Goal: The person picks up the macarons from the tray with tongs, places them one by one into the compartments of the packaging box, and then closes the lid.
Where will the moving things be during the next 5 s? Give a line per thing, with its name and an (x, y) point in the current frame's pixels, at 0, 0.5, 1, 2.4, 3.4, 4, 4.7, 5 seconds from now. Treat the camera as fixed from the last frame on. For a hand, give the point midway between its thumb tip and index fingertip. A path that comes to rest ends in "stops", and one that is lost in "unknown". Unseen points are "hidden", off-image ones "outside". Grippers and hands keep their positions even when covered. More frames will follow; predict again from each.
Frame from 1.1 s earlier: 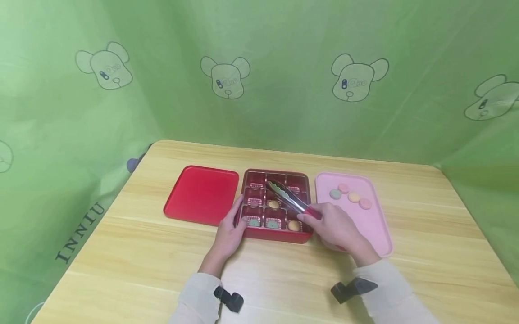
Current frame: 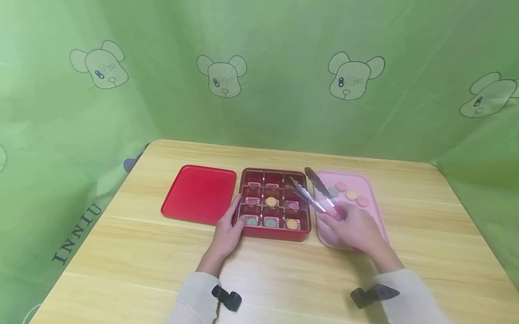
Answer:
metal tongs with red handle: (327, 206) (349, 216) (357, 220) (356, 220) (325, 206) (284, 209) stops
green macaron: (333, 192) (333, 192) (333, 192) (333, 192) (299, 177) (257, 187) (251, 202) (251, 202)
right hand: (337, 211) (357, 215) (365, 226) (362, 226) (332, 214) (295, 218) stops

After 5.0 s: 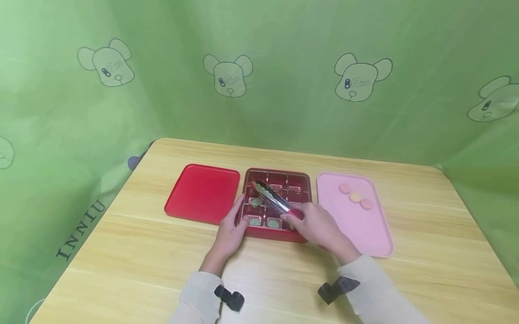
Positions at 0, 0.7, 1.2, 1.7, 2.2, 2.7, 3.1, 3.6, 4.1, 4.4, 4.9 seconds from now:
metal tongs with red handle: (289, 210) (311, 209) (349, 214) (387, 228) (400, 237) (395, 236) (395, 236) (390, 226) (363, 214) (343, 208) (331, 204)
pink macaron: (367, 203) (367, 203) (367, 203) (367, 203) (367, 203) (369, 206) (369, 205) (362, 195) (334, 184) (315, 179) (297, 188)
right hand: (298, 219) (323, 218) (355, 220) (391, 231) (408, 239) (402, 239) (401, 240) (396, 230) (369, 217) (349, 211) (338, 211)

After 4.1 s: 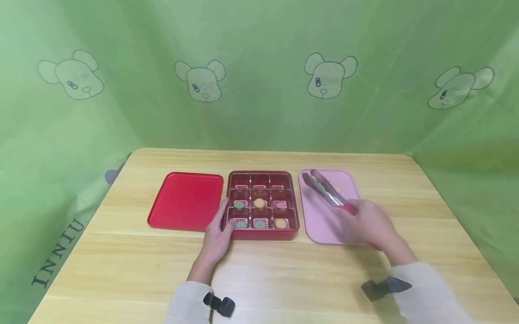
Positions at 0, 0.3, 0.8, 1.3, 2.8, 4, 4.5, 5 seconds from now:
metal tongs with red handle: (343, 206) (323, 202) (312, 199) (318, 199) (365, 218) (362, 215) (359, 212) (337, 201)
pink macaron: (313, 179) (295, 177) (279, 187) stops
yellow macaron: (336, 189) (336, 189) (336, 189) (336, 189) (336, 189) (335, 189) (331, 185) (311, 177)
right hand: (348, 208) (330, 205) (320, 205) (326, 205) (370, 220) (369, 217) (366, 215) (344, 206)

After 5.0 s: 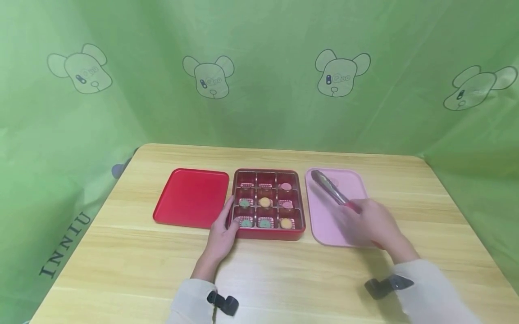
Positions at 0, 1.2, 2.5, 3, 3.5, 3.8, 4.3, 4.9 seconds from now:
metal tongs with red handle: (345, 202) (297, 194) (343, 206) (357, 209) (360, 211) (361, 210) (361, 209) (353, 203)
yellow macaron: (319, 177) (265, 185) stops
right hand: (353, 208) (307, 203) (350, 211) (365, 209) (367, 211) (366, 216) (366, 215) (359, 207)

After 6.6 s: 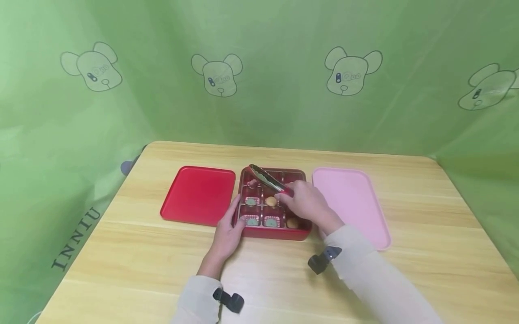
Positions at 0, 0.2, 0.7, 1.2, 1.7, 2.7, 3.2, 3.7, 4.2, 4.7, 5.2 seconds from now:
metal tongs with red handle: (284, 190) (286, 190) (291, 192) (303, 192) (333, 194) (415, 215) (414, 217) (419, 218) stops
right hand: (292, 194) (294, 193) (300, 198) (308, 196) (339, 198) (417, 216) (419, 219) unknown

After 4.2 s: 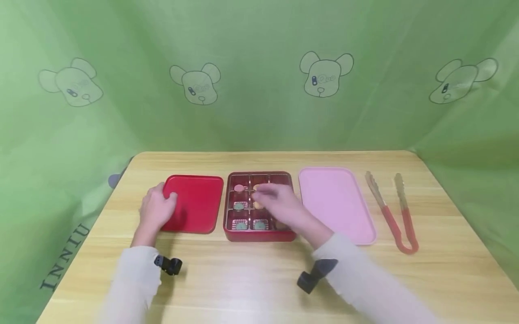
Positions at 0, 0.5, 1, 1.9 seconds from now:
left hand: (182, 187) (176, 198) (179, 198) (170, 198)
right hand: (267, 189) (223, 192) (218, 193) (217, 194)

